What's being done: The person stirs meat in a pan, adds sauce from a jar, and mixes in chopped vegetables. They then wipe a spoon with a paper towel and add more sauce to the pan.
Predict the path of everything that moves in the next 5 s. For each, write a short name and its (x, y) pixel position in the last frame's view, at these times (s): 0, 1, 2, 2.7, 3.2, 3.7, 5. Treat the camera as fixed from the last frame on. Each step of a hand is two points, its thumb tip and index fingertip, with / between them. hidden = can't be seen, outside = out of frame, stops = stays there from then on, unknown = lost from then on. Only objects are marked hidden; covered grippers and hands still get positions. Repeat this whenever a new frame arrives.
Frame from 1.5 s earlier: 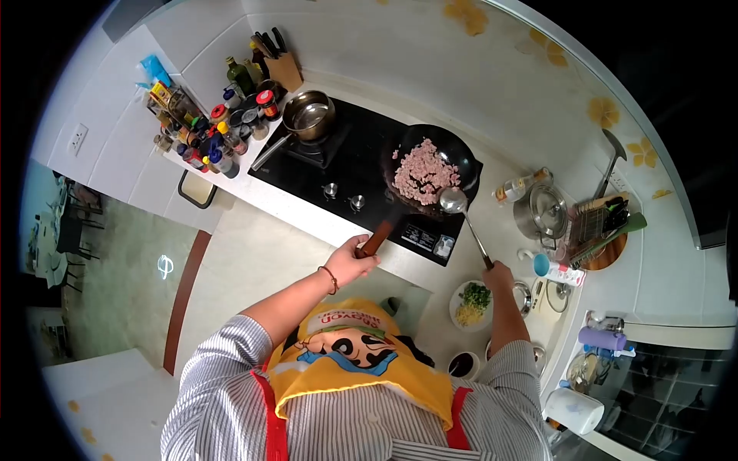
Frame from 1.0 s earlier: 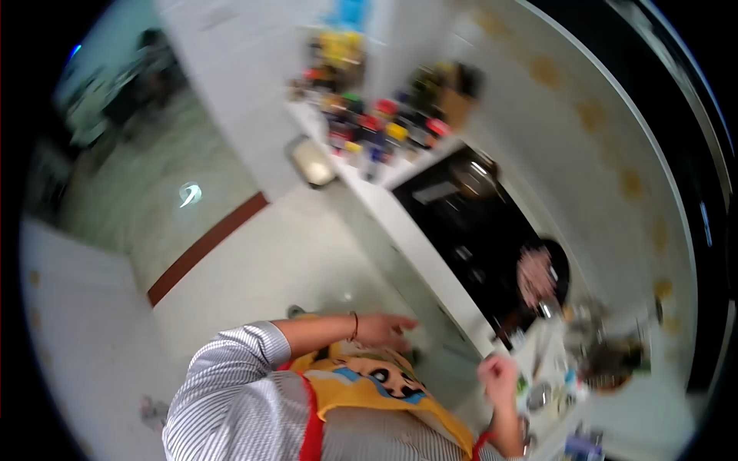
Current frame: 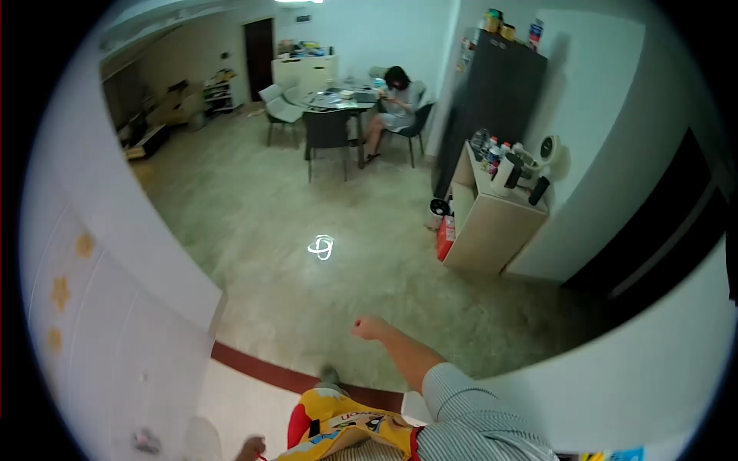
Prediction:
gray refrigerator door: (464, 86) (464, 86) (490, 79) (479, 76) (447, 57) (458, 63) (453, 51)
glass jar of red chili sauce: hidden hidden hidden hidden (441, 59) (455, 79) (419, 82)
round black and white jar lid: hidden hidden hidden hidden (444, 58) (457, 77) (419, 80)
left hand: (269, 444)/(268, 443) (381, 129)/(379, 129) (452, 69)/(454, 73) (438, 73)/(440, 75) (443, 55)/(446, 56) (452, 78)/(459, 77) (412, 80)/(429, 80)
right hand: (353, 333)/(358, 330) (437, 161)/(437, 165) (441, 104)/(443, 106) (416, 61)/(424, 60) (410, 65)/(415, 67) (418, 69)/(421, 71) (415, 77)/(424, 78)

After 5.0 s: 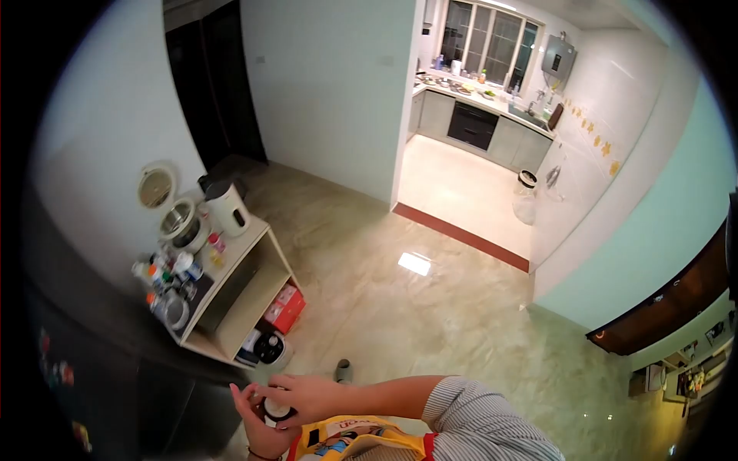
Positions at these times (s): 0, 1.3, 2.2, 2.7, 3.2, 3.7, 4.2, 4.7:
glass jar of red chili sauce: (274, 417) (459, 101) (456, 74) (450, 77) stops
round black and white jar lid: (277, 407) (470, 81) (476, 82) (479, 88) (482, 98) stops
silver stove knob: hidden hidden hidden (420, 74) (420, 74) (420, 74) (411, 80) (406, 84)
left hand: (300, 421)/(241, 382) (467, 98)/(466, 93) (461, 72)/(456, 68) (454, 75)/(450, 73) (452, 81)/(448, 78) (432, 83)/(430, 82) (413, 80)/(410, 81) (435, 90)/(435, 92)
right hand: (287, 428)/(261, 390) (468, 80)/(467, 79) (478, 80)/(476, 80) (481, 86)/(479, 88) (483, 97)/(484, 98) (474, 108)/(473, 109) stops

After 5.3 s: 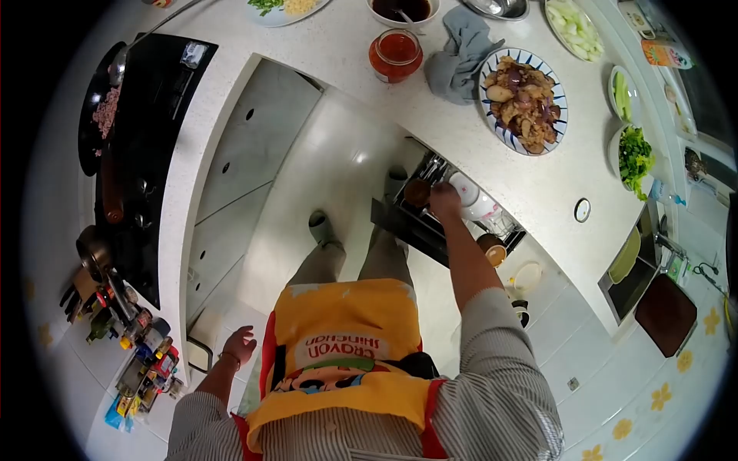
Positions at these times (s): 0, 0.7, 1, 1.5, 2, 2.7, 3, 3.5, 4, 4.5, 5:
glass jar of red chili sauce: (395, 55) (395, 55) (395, 55) (395, 55) (395, 55) (395, 55) (395, 55) (389, 60) (175, 196) hidden hidden
small metal spoon: hidden hidden hidden hidden (458, 183) (508, 235) (570, 212) (559, 96) hidden hidden hidden
left hand: (254, 343)/(251, 328) (257, 372)/(255, 363) (255, 370)/(254, 362) (256, 371)/(256, 363) (252, 345)/(252, 334) (370, 128)/(337, 86) (405, 99)/(352, 42) (423, 69)/(376, 25) (190, 285)/(82, 204) unknown
right hand: (432, 193)/(436, 190) (436, 172)/(438, 173) (436, 167)/(441, 164) (434, 160)/(443, 156) (465, 184)/(466, 183) (522, 217)/(492, 245) (567, 191)/(561, 183) (582, 153)/(559, 122) unknown

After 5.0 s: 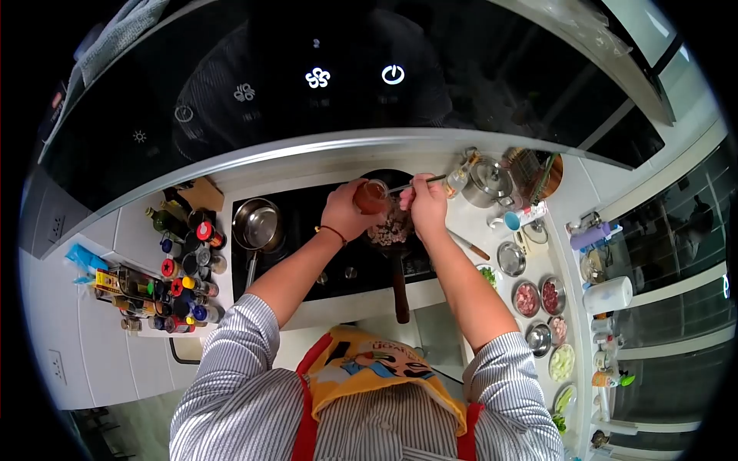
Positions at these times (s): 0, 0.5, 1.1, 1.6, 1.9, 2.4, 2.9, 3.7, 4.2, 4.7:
glass jar of red chili sauce: (370, 197) (361, 192) (333, 207) (413, 264) (520, 392) (534, 440) (530, 428) stops
round black and white jar lid: (510, 447) (510, 447) (510, 447) (510, 447) (510, 447) (510, 447) (510, 447) (518, 452) (547, 436) (540, 433)
small metal spoon: (409, 186) (407, 174) (404, 199) (486, 231) (592, 381) outside outside outside outside outside
left hand: (380, 217)/(366, 182) (371, 207)/(356, 178) (347, 225)/(329, 192) (427, 292)/(430, 254) (518, 412)/(540, 385) (531, 451)/(545, 438) (526, 440)/(537, 428) outside/(530, 451) (546, 445)/(556, 436) (537, 442)/(548, 429)
right hand: (419, 176)/(412, 180) (433, 163)/(425, 162) (409, 194)/(408, 192) (492, 238)/(478, 232) (582, 383)/(580, 375) outside outside outside outside outside

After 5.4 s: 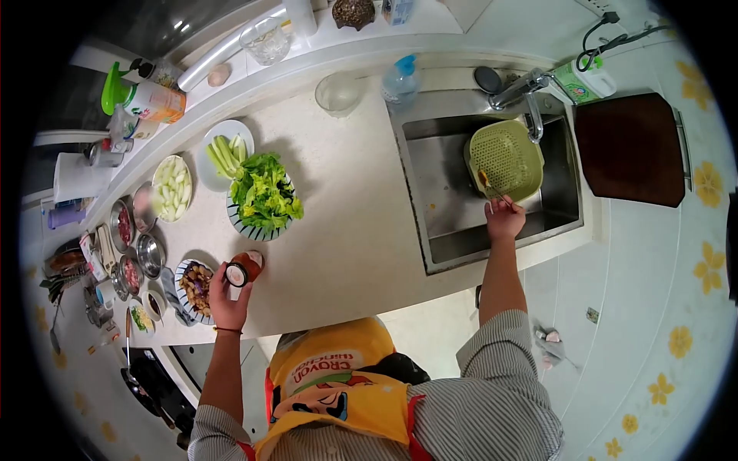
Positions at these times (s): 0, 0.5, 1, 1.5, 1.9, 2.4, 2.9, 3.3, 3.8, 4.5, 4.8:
black wok with wooden handle: (141, 392) (141, 392) (141, 392) (141, 392) (141, 392) (141, 392) (141, 392) (141, 392) (141, 392) (141, 392) (138, 412)
metal ladle with wooden handle: (127, 343) (127, 343) (127, 343) (127, 343) (127, 343) (127, 343) (127, 343) (127, 343) (127, 343) (120, 391) (132, 413)
small metal spoon: (490, 190) (497, 193) (481, 187) (481, 187) (510, 156) (505, 166) hidden hidden hidden hidden hidden
left hand: (248, 286)/(225, 263) (249, 287)/(220, 260) (247, 281)/(228, 263) (242, 278)/(222, 263) (288, 414)/(284, 409) (333, 415)/(330, 411) (348, 417)/(343, 413) (349, 421)/(349, 412) (231, 445)/(237, 443) (176, 412)/(175, 414) (160, 425)/(163, 420)
right hand: (514, 202)/(507, 196) (504, 199)/(505, 204) (237, 287)/(222, 278) (260, 304)/(250, 285) (499, 164)/(502, 171) (494, 173)/(495, 177) (441, 212)/(447, 206) (371, 357)/(371, 339) (148, 372)/(143, 364) (112, 384)/(111, 383) (128, 413)/(128, 413)

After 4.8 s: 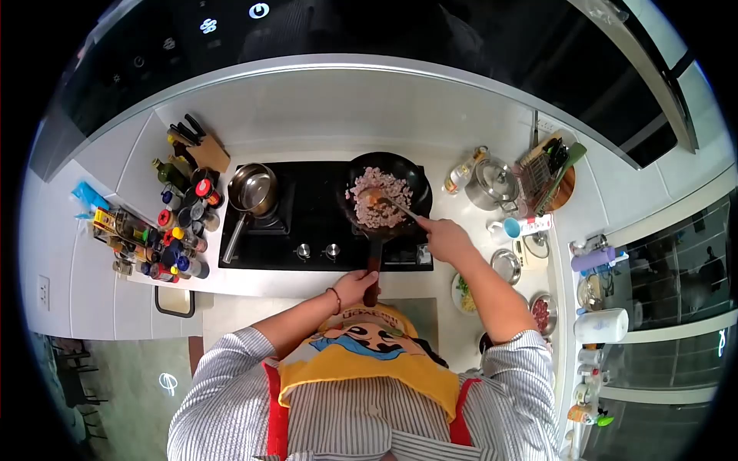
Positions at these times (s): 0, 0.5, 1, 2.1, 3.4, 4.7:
metal ladle with wooden handle: (408, 212) (420, 194) (411, 211) (413, 217) stops
right hand: (434, 235)/(423, 220) (434, 228)/(426, 209) (444, 233)/(430, 218) (452, 236)/(435, 223) (455, 239)/(439, 225) (456, 238)/(441, 223)

